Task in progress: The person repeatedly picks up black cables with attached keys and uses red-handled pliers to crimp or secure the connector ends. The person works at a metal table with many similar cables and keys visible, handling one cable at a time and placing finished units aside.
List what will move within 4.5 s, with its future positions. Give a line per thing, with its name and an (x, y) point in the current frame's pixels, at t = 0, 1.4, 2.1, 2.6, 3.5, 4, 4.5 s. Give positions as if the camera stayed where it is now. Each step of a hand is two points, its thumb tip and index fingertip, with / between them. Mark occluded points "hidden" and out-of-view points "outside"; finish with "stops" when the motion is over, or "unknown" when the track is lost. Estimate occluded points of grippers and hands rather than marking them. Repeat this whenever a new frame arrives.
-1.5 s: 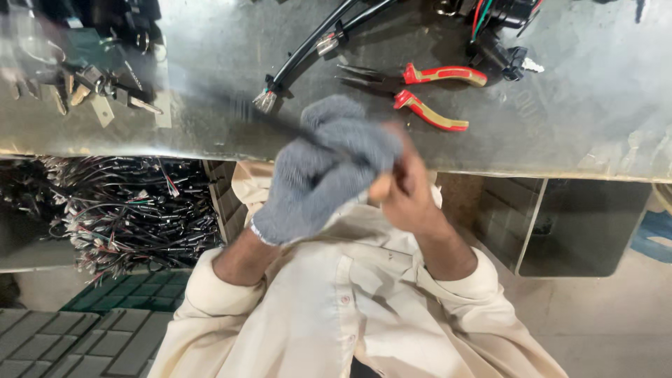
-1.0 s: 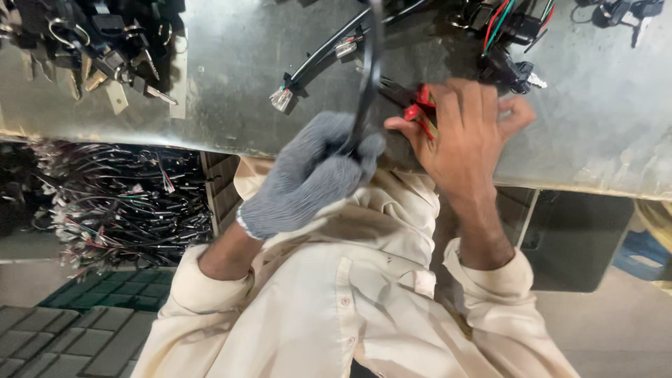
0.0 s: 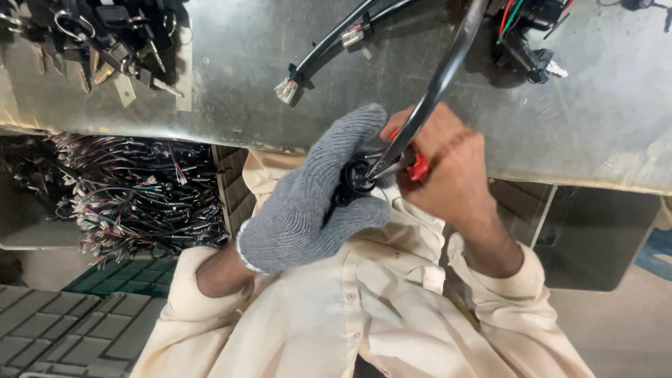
red-handled pliers: (407, 158) (416, 178) (431, 183) (427, 170) (419, 181) (418, 126) (440, 116)
black cable with key switch: (365, 173) (381, 194) (394, 198) (388, 185) (399, 187) (283, 156) hidden
left hand: (384, 212)/(361, 116) (396, 230)/(400, 147) (403, 246)/(422, 152) (403, 212)/(403, 141) (391, 224)/(394, 146) (311, 144)/(274, 83) (331, 127)/(300, 61)
right hand: (387, 156)/(391, 138) (397, 184)/(405, 155) (383, 166)/(408, 151) (407, 177)/(421, 157) (396, 173)/(413, 161) (384, 145)/(426, 111) (646, 37)/outside

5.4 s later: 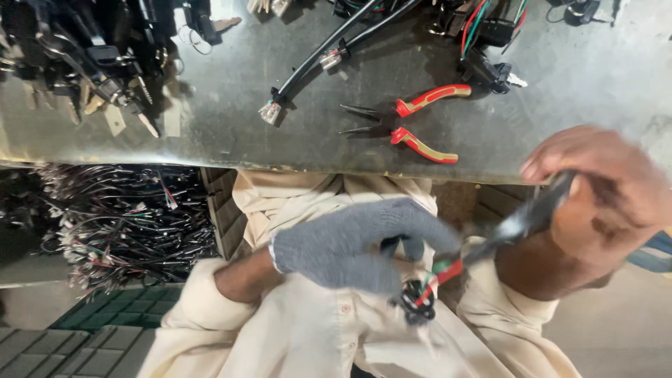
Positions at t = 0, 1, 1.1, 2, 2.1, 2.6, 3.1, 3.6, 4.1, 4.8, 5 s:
black cable with key switch: (452, 271) (308, 199) (297, 208) (363, 220) (351, 196) (436, 233) (354, 137) (359, 156) (363, 166) (350, 185) (340, 177)
left hand: (401, 271)/(429, 257) (310, 177)/(307, 162) (309, 187)/(301, 169) (364, 234)/(373, 212) (374, 221)/(376, 215) (428, 249)/(427, 223) (347, 139)/(340, 111) (350, 176)/(331, 118) (373, 182)/(349, 124) (353, 197)/(358, 155) (341, 199)/(355, 163)
right hand: (560, 177)/(554, 162) (325, 221)/(327, 202) (318, 223)/(318, 205) (360, 223)/(365, 195) (382, 228)/(384, 185) outside/(660, 173) (353, 171)/(375, 132) (372, 170)/(379, 132) (382, 175)/(386, 143) (354, 187)/(343, 178) (341, 186)/(335, 176)

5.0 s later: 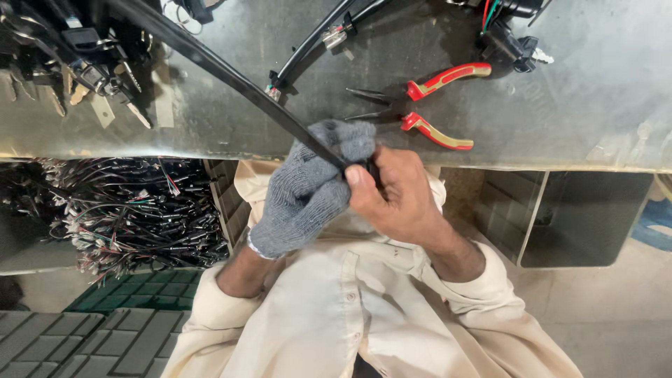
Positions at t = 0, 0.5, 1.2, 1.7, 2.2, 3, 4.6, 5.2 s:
red-handled pliers: (416, 106) (416, 106) (454, 106) (407, 161) (400, 165) (402, 171) (419, 94) (419, 94)
black cable with key switch: (352, 170) (348, 157) (362, 157) (376, 184) (361, 177) (380, 155) hidden hidden
black cable with key switch: (365, 13) (365, 13) (365, 13) (365, 13) (365, 13) (365, 13) hidden outside
left hand: (353, 195)/(368, 156) (356, 178)/(365, 171) (359, 178)/(365, 153) (356, 201)/(359, 133) (387, 205)/(361, 124) (347, 184)/(349, 143) (354, 126)/(345, 74) (511, 215)/(507, 105)
right hand: (352, 179)/(346, 168) (370, 186)/(357, 154) (422, 124)/(454, 88) (369, 149)/(396, 140) (382, 166)/(385, 143) (389, 169)/(402, 150) outside outside

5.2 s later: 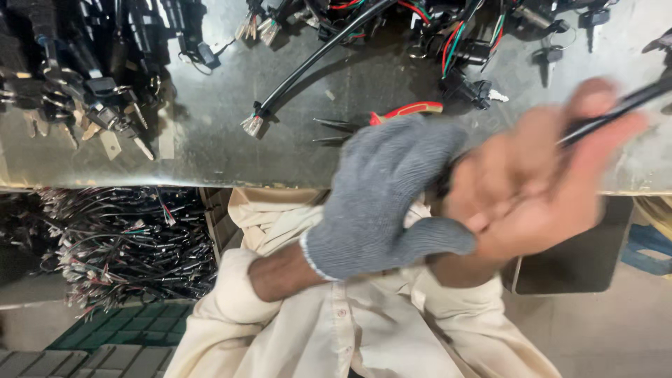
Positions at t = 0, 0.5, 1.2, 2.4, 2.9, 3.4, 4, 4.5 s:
red-handled pliers: (378, 123) (378, 123) (378, 123) (378, 123) (378, 123) (378, 123) (378, 123) (384, 139)
black cable with key switch: (567, 139) (439, 248) (377, 317) (335, 180) (364, 175) (356, 182) (363, 176) (292, 164)
left hand: (450, 232)/(435, 142) (365, 216)/(384, 181) (442, 282)/(442, 267) (346, 198)/(323, 152) (370, 198)/(366, 172) (360, 212)/(370, 164) (356, 199)/(357, 156) (316, 184)/(315, 155)
right hand: (646, 129)/(594, 119) (435, 238)/(408, 237) (466, 265)/(440, 233) (360, 198)/(371, 153) (379, 187)/(370, 169) (357, 200)/(352, 203) (385, 189)/(370, 167) (360, 162)/(392, 125)

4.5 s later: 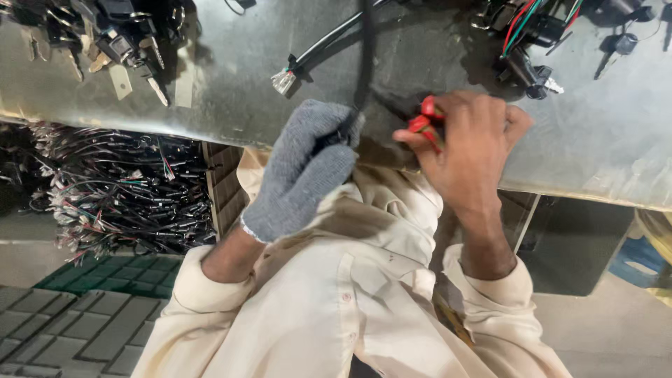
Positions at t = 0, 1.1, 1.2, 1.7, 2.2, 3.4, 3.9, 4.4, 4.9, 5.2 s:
red-handled pliers: (425, 117) (407, 168) (407, 171) (407, 175) (402, 178) (425, 93) stops
black cable with key switch: (349, 128) (377, 169) (377, 171) (385, 160) (396, 153) hidden hidden hidden hidden hidden
black cable with key switch: (526, 72) (526, 72) (526, 72) (526, 72) (526, 72) (526, 72) (526, 72) (526, 72) (532, 65) (627, 189)
black cable with clear connector: (326, 40) (326, 40) (326, 40) (326, 40) (326, 40) (326, 40) (377, 23) outside hidden hidden
left hand: (352, 155)/(354, 122) (391, 201)/(375, 125) (393, 199)/(373, 123) (340, 185)/(362, 142) (358, 161)/(389, 105) (353, 114)/(337, 42) (346, 66)/(338, 39) (286, 88)/(227, 28) (396, 162)/(400, 121) (442, 195)/(456, 135)
right hand: (393, 138)/(436, 102) (390, 169)/(397, 142) (384, 166)/(397, 144) (396, 168)/(412, 157) (394, 172)/(401, 152) unknown

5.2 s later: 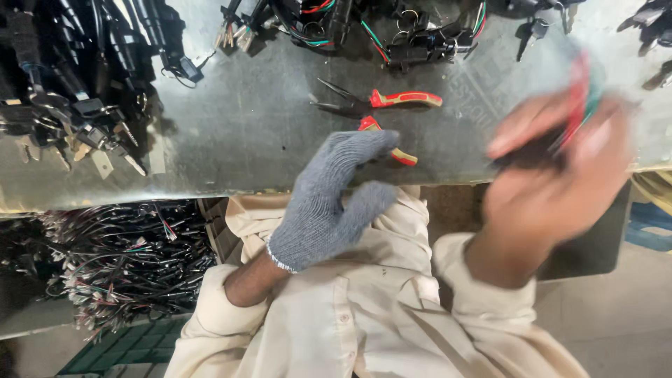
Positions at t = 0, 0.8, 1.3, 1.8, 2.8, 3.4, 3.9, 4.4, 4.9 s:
black cable with key switch: (541, 155) (349, 255) (347, 198) (425, 255) (343, 222) (418, 185) (330, 194) (365, 177) (370, 182)
left hand: (385, 194)/(379, 143) (359, 189)/(367, 166) (358, 218)/(368, 207) (424, 272)/(425, 260) (369, 235)/(354, 216) (417, 209)/(423, 195) (367, 195)/(363, 174) (368, 191)/(342, 144) (345, 223)/(330, 194)
right hand: (569, 106)/(522, 126) (317, 317)/(308, 297) (368, 226)/(370, 218) (637, 210)/(591, 238) (600, 74)/(574, 71) (556, 73)/(534, 79) (570, 79)/(570, 41) (372, 186)/(378, 151) (376, 190)/(375, 158)

